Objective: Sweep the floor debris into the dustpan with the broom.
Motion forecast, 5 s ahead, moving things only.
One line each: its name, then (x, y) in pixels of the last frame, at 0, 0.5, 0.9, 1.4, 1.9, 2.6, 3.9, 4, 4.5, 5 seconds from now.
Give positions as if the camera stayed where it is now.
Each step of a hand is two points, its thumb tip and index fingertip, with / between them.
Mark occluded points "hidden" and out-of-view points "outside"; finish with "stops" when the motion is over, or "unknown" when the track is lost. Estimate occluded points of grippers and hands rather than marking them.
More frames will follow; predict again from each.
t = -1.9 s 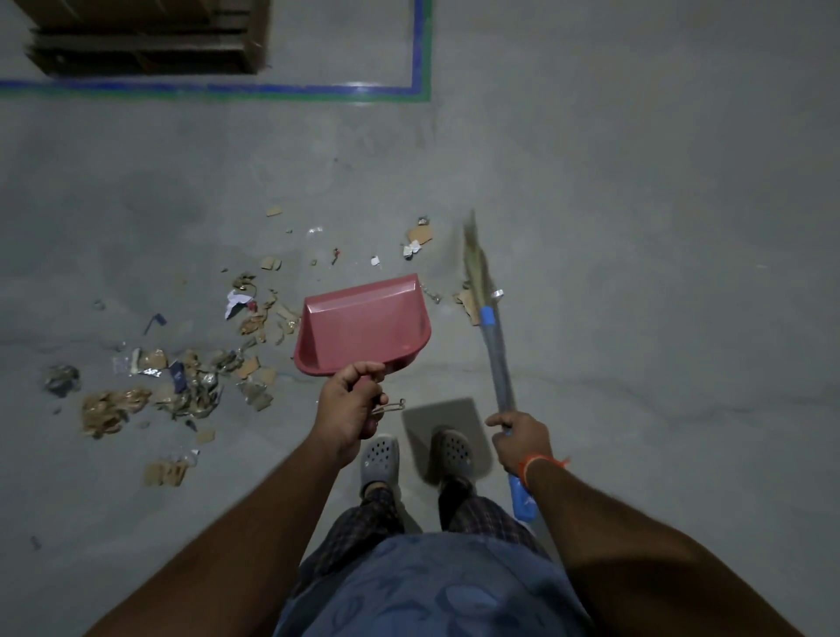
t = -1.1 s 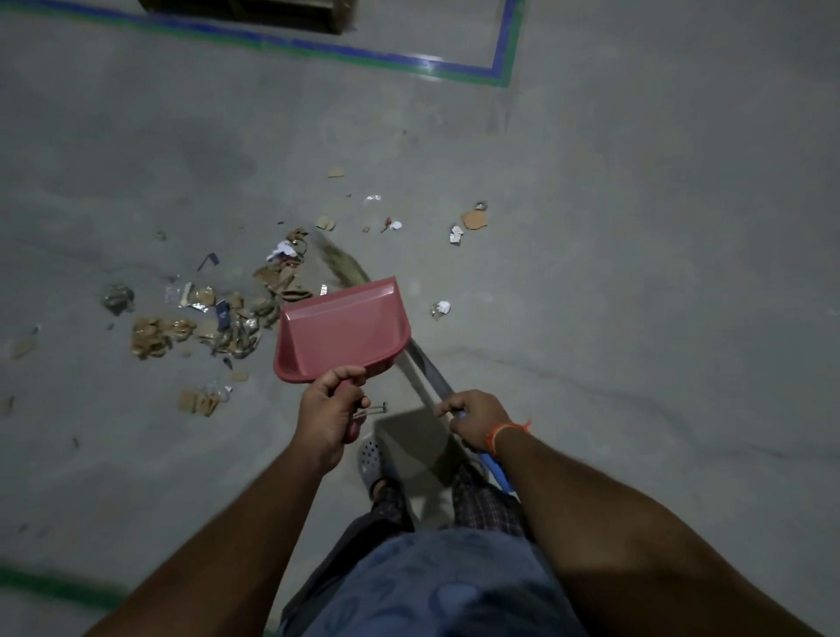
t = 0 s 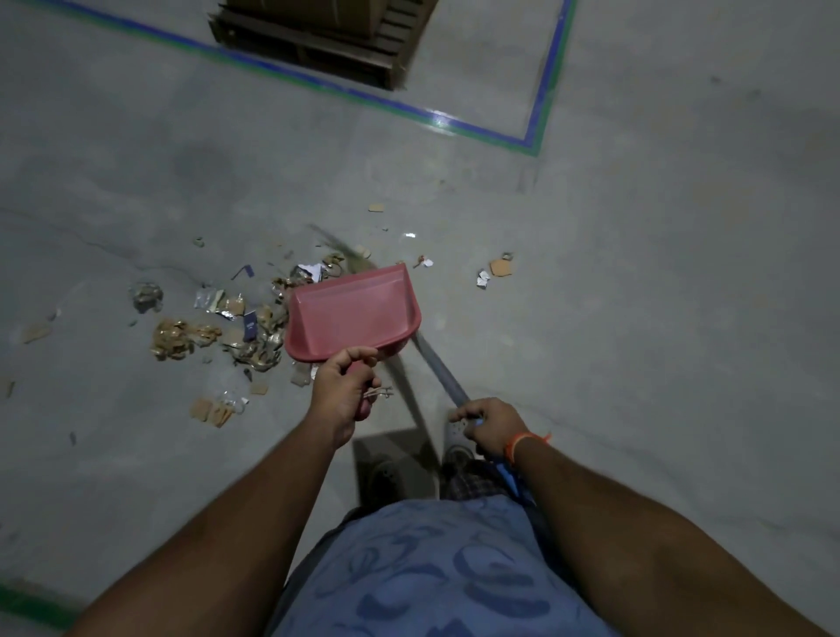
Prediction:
red plastic dustpan: (353, 315) (408, 248) (400, 230) (383, 193) (321, 156) (238, 154) (292, 185) (319, 183) (359, 153) (325, 108)
grass broom with grey and blue handle: (432, 360) (546, 303) (445, 279) (464, 207) (404, 188) (340, 139) (266, 145) (289, 150) (349, 158) (241, 109)
bunch of metal nails: (379, 393) (431, 315) (430, 291) (420, 250) (359, 203) (294, 186) (346, 167) (365, 161) (389, 126) (345, 83)
pile of cardboard and foil scraps: (249, 322) (249, 322) (249, 322) (249, 322) (249, 322) (249, 322) (249, 322) (249, 322) (249, 322) (204, 59)
left hand: (368, 376)/(376, 359) (419, 301)/(427, 286) (416, 276)/(420, 263) (405, 238)/(410, 224) (346, 197)/(348, 180) (280, 182)/(276, 168) (334, 175)/(322, 168) (353, 169)/(344, 166) (380, 142)/(375, 132) (347, 97)/(340, 89)
right hand: (476, 431)/(454, 425) (545, 349)/(531, 347) (495, 310)/(476, 315) (500, 265)/(481, 262) (435, 216)/(424, 224) (377, 177)/(367, 179) (322, 137)/(315, 150) (343, 136)/(339, 149) (368, 126)/(372, 139) (292, 100)/(289, 111)

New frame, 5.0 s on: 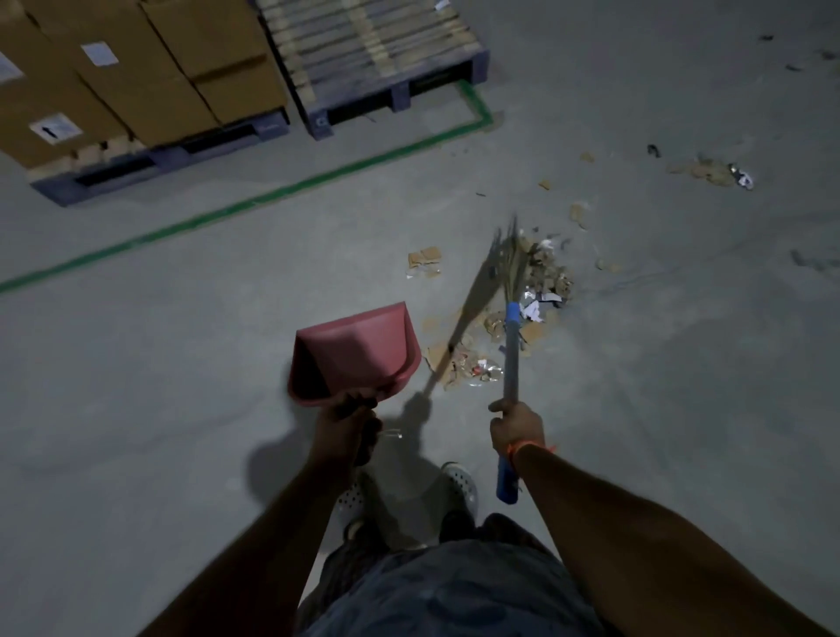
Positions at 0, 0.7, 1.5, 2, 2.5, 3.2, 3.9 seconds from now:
red plastic dustpan: (354, 356) (379, 377) (424, 393) (551, 356) (597, 360) (583, 372) (515, 316)
grass broom with grey and blue handle: (512, 349) (505, 413) (493, 473) (657, 393) (640, 442) (723, 375) (617, 347)
bunch of metal nails: (390, 433) (410, 456) (439, 476) (580, 440) (627, 441) (621, 453) (550, 390)
pile of cardboard and foil scraps: (522, 305) (547, 311) (547, 311) (649, 300) (706, 314) (733, 285) (606, 225)
left hand: (370, 414)/(373, 405) (391, 441)/(399, 426) (435, 447)/(444, 442) (576, 417)/(572, 404) (610, 414)/(619, 410) (598, 428)/(606, 427) (528, 373)/(540, 359)
right hand: (497, 421)/(490, 409) (513, 468)/(502, 463) (533, 550)/(518, 542) (661, 459)/(646, 448) (718, 512)/(680, 505) (718, 459)/(703, 443) (626, 394)/(617, 390)

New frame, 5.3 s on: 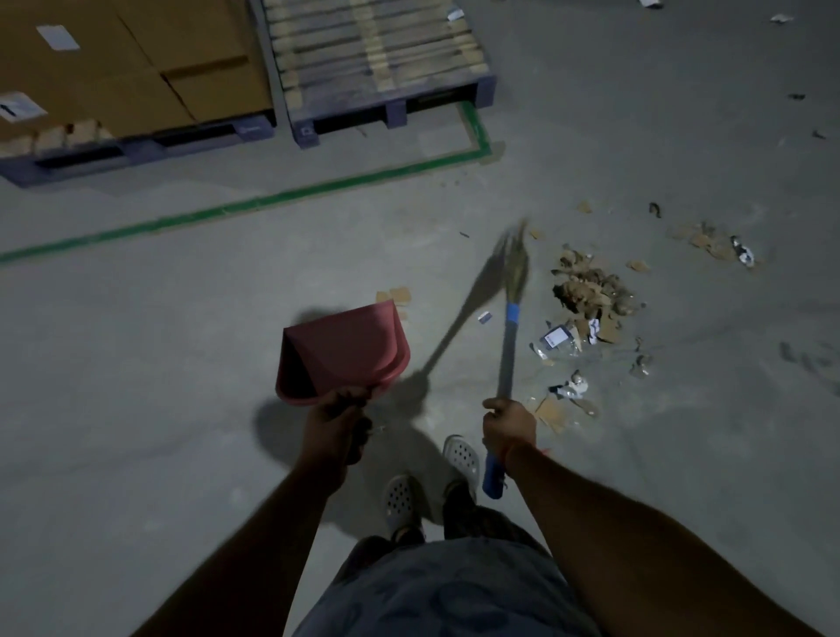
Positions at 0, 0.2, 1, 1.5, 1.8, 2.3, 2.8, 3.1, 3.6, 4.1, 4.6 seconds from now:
red plastic dustpan: (343, 355) (346, 348) (392, 303) (371, 310) (385, 319) (436, 281) (432, 214) (434, 212) (462, 275) (465, 252) (462, 157)
grass broom with grey and blue handle: (508, 352) (449, 348) (546, 327) (446, 352) (482, 370) (563, 320) (488, 287) (552, 270) (549, 363) (627, 301) (538, 254)
bunch of metal nails: (374, 427) (382, 424) (423, 376) (409, 374) (420, 384) (461, 351) (448, 280) (450, 279) (478, 328) (479, 309) (463, 219)
pile of cardboard and foil scraps: (588, 302) (588, 302) (588, 302) (588, 302) (588, 302) (588, 302) (588, 302) (600, 275) (644, 266) (639, 255) (613, 212)
left hand: (361, 407)/(366, 399) (361, 403)/(368, 393) (404, 357)/(412, 348) (390, 359)/(397, 345) (403, 368)/(408, 356) (445, 333)/(452, 323) (438, 264)/(445, 254) (438, 263)/(444, 253) (466, 327)/(477, 317) (470, 305)/(474, 297) (464, 204)/(470, 194)
right hand: (489, 416)/(478, 405) (455, 414)/(445, 407) (517, 392)/(507, 385) (475, 405)/(465, 407) (499, 431)/(493, 427) (551, 391)/(540, 382) (499, 333)/(490, 333) (522, 312)/(514, 308) (571, 424)/(557, 416) (592, 352)/(588, 342) (537, 296)/(529, 292)

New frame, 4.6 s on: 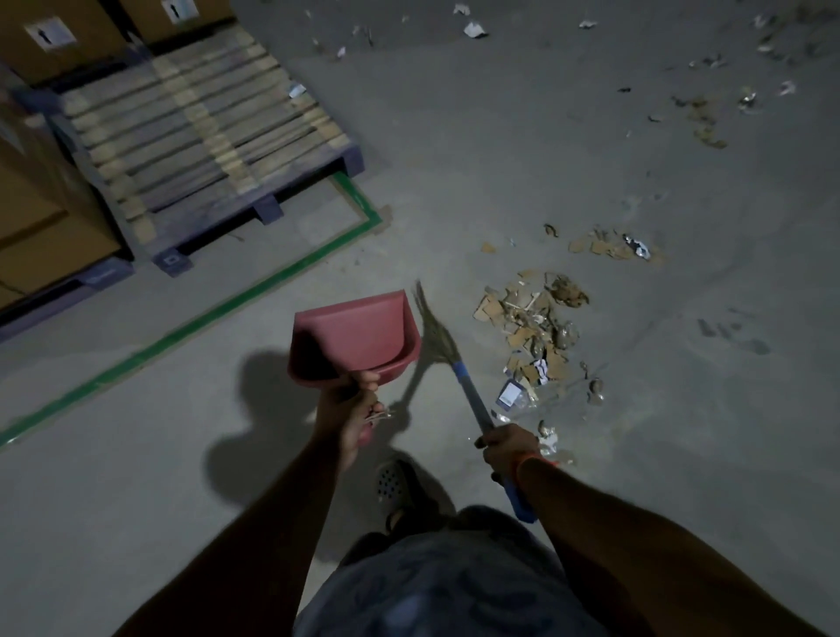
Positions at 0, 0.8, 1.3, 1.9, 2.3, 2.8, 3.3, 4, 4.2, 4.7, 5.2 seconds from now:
red plastic dustpan: (353, 341) (454, 180) (538, 125) (586, 148) (568, 176) (546, 160) (553, 123) (574, 73) (573, 79) (552, 110) (552, 88)
grass broom with grey and blue handle: (472, 397) (578, 236) (610, 206) (571, 283) (473, 337) (503, 263) (500, 223) (550, 135) (549, 156) (463, 230) (480, 169)
bunch of metal nails: (379, 415) (458, 239) (517, 179) (531, 175) (507, 188) (484, 180) (497, 140) (523, 83) (521, 88) (495, 116) (497, 95)
pile of cardboard and foil scraps: (533, 331) (582, 211) (593, 160) (593, 160) (593, 160) (545, 207) (592, 145) (625, 137) (615, 170) stops
left hand: (373, 393)/(377, 384) (460, 222)/(462, 218) (521, 168)/(530, 158) (544, 167)/(555, 167) (521, 186)/(531, 189) (499, 172)/(509, 175) (510, 135)/(520, 135) (533, 82)/(543, 84) (533, 86)/(541, 90) (508, 115)/(515, 116) (509, 96)/(517, 92)
right hand: (489, 450)/(479, 446) (566, 264)/(565, 272) (577, 246)/(577, 243) (506, 276)/(515, 272) (442, 304)/(437, 305) (430, 275)/(442, 261) (447, 222)/(449, 220) (507, 146)/(512, 138) (487, 158)/(495, 153) (422, 209)/(432, 209) (427, 164)/(433, 162)

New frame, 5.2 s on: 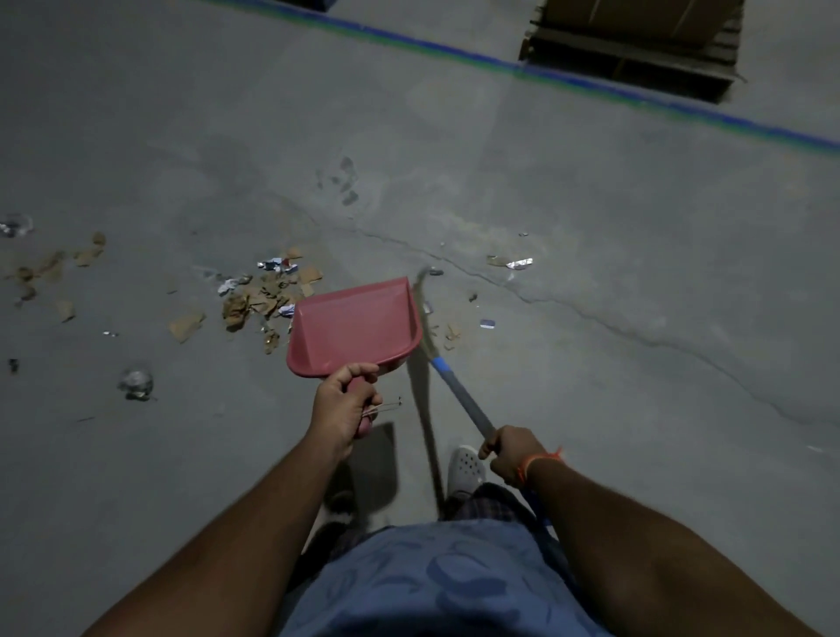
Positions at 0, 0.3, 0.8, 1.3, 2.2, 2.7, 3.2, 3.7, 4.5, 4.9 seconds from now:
red plastic dustpan: (354, 330) (278, 361) (224, 403) (226, 428) (278, 446) (278, 485) (290, 558) (157, 525) outside (9, 442)
grass broom with grey and blue handle: (458, 390) (384, 405) (430, 475) (338, 466) (395, 550) (403, 562) outside (232, 611) (107, 494) (130, 463)
bunch of metal nails: (383, 407) (298, 442) (240, 489) (234, 518) (271, 537) (269, 580) outside (159, 623) outside (19, 525)
pile of cardboard and foil scraps: (266, 294) (241, 303) (151, 349) (169, 360) (272, 320) (272, 320) (272, 320) (272, 320) (237, 317) (202, 314)
left hand: (369, 392)/(377, 376) (288, 423)/(296, 408) (232, 469)/(241, 455) (230, 493)/(237, 482) (271, 512)/(281, 502) (266, 555)/(281, 544) (277, 632)/(290, 624) (153, 599)/(164, 587) outside (19, 504)/(23, 490)
right hand: (501, 461)/(483, 460) (427, 488)/(407, 480) (419, 541)/(411, 535) (366, 563)/(348, 547) (369, 634)/(363, 626) outside outside outside (121, 568)/(114, 559) (147, 562)/(125, 554)

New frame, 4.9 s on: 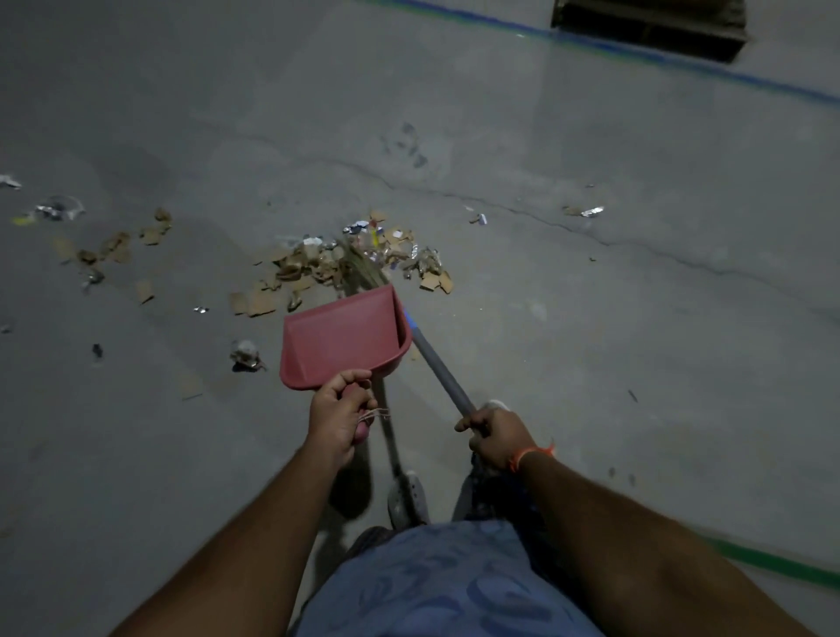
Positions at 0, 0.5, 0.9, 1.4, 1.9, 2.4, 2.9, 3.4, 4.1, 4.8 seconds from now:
red plastic dustpan: (345, 340) (475, 246) (558, 193) (575, 151) (582, 100) (605, 94) (665, 86) (624, 84) (501, 96) (450, 111)
grass broom with grey and blue handle: (434, 360) (603, 287) (658, 269) (593, 221) (686, 164) (630, 171) (683, 146) (687, 139) (542, 108) (526, 118)
bunch of metal nails: (374, 414) (492, 316) (569, 262) (581, 214) (589, 158) (624, 150) (677, 143) (643, 140) (538, 140) (501, 143)
left hand: (364, 398)/(371, 382) (483, 301)/(493, 288) (557, 248)/(570, 234) (574, 201)/(586, 186) (582, 146)/(594, 133) (612, 139)/(621, 124) (666, 131)/(677, 117) (632, 130)/(640, 114) (526, 131)/(527, 117) (490, 135)/(485, 127)
right hand: (479, 442)/(464, 434) (601, 351)/(589, 341) (648, 307)/(638, 312) (639, 280)/(617, 275) (683, 206)/(672, 203) (671, 204)/(654, 209) (709, 184)/(688, 182) (696, 171)/(692, 176) (596, 151)/(579, 152) (560, 143)/(551, 149)

